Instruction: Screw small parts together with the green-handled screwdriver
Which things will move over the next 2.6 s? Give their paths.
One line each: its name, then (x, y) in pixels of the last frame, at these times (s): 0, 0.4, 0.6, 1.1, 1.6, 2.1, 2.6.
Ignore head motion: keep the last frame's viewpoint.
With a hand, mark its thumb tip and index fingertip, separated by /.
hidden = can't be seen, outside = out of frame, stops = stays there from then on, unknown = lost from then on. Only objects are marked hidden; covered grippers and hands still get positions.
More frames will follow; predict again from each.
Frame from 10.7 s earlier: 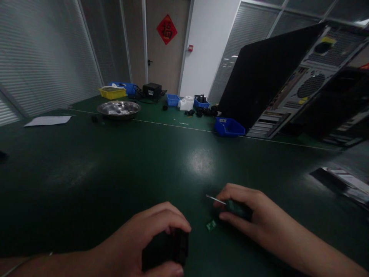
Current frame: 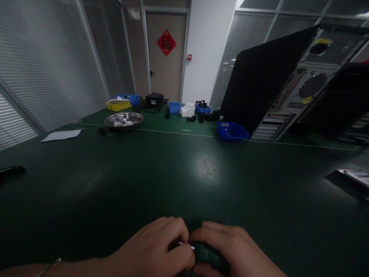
green-handled screwdriver: (205, 253) (223, 224) (219, 234) (216, 244) (212, 252) (222, 219) (225, 214)
small black plastic housing: (182, 250) (184, 242) (189, 236) (188, 246) (188, 244) (142, 150) (123, 142)
small green circuit board: hidden (206, 223) (201, 235) (196, 245) (193, 252) hidden hidden
left hand: outside (182, 267)/(195, 221) (188, 264)/(198, 222) outside/(195, 236) (194, 268)/(198, 236) (143, 151)/(151, 146) (124, 143)/(130, 140)
right hand: (205, 271)/(189, 256) (204, 235)/(202, 222) (200, 251)/(198, 232) (195, 262)/(198, 239) (193, 273)/(193, 246) (208, 227)/(202, 213) (212, 216)/(205, 207)

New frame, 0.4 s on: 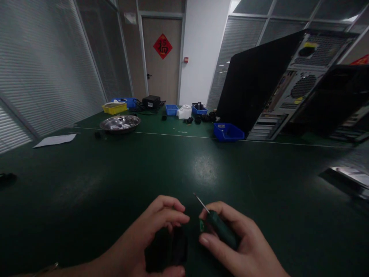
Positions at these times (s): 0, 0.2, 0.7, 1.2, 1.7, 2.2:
green-handled screwdriver: (219, 225) (215, 237) (211, 246) (208, 255) (218, 221) (221, 215)
small black plastic housing: (179, 246) (184, 240) (184, 250) (183, 247) (137, 153) (119, 145)
small green circuit board: (202, 225) (196, 238) (192, 249) (188, 256) hidden hidden
left hand: (178, 272)/(190, 224) (183, 269)/(192, 224) outside/(190, 239) (188, 273)/(193, 239) (138, 154)/(146, 148) (119, 146)/(125, 143)
right hand: (200, 238)/(198, 224) (195, 255)/(194, 235) (190, 266)/(193, 242) outside/(188, 249) (204, 229)/(198, 216) (207, 218)/(201, 208)

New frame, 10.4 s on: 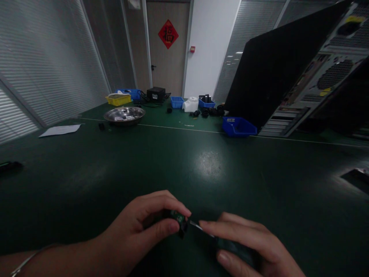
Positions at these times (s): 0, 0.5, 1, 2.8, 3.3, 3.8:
green-handled screwdriver: hidden (232, 240) (226, 252) outside outside (228, 272)
small black plastic housing: (179, 223) (185, 270) (178, 262) (196, 257) (187, 213) (139, 147)
small green circuit board: (179, 219) (187, 243) (196, 271) hidden (186, 220) hidden
left hand: (180, 224)/(191, 221) outside/(215, 273) outside/(189, 256) outside/(204, 251) (187, 227)/(196, 201) (142, 147)/(146, 140)

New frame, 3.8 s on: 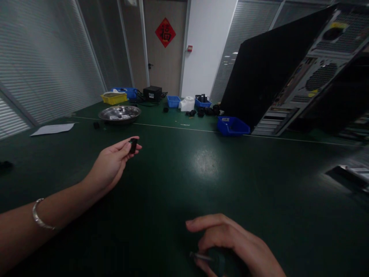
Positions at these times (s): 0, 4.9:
small black plastic housing: (133, 145) (170, 207)
left hand: (136, 145)/(140, 139) (168, 214)/(182, 201)

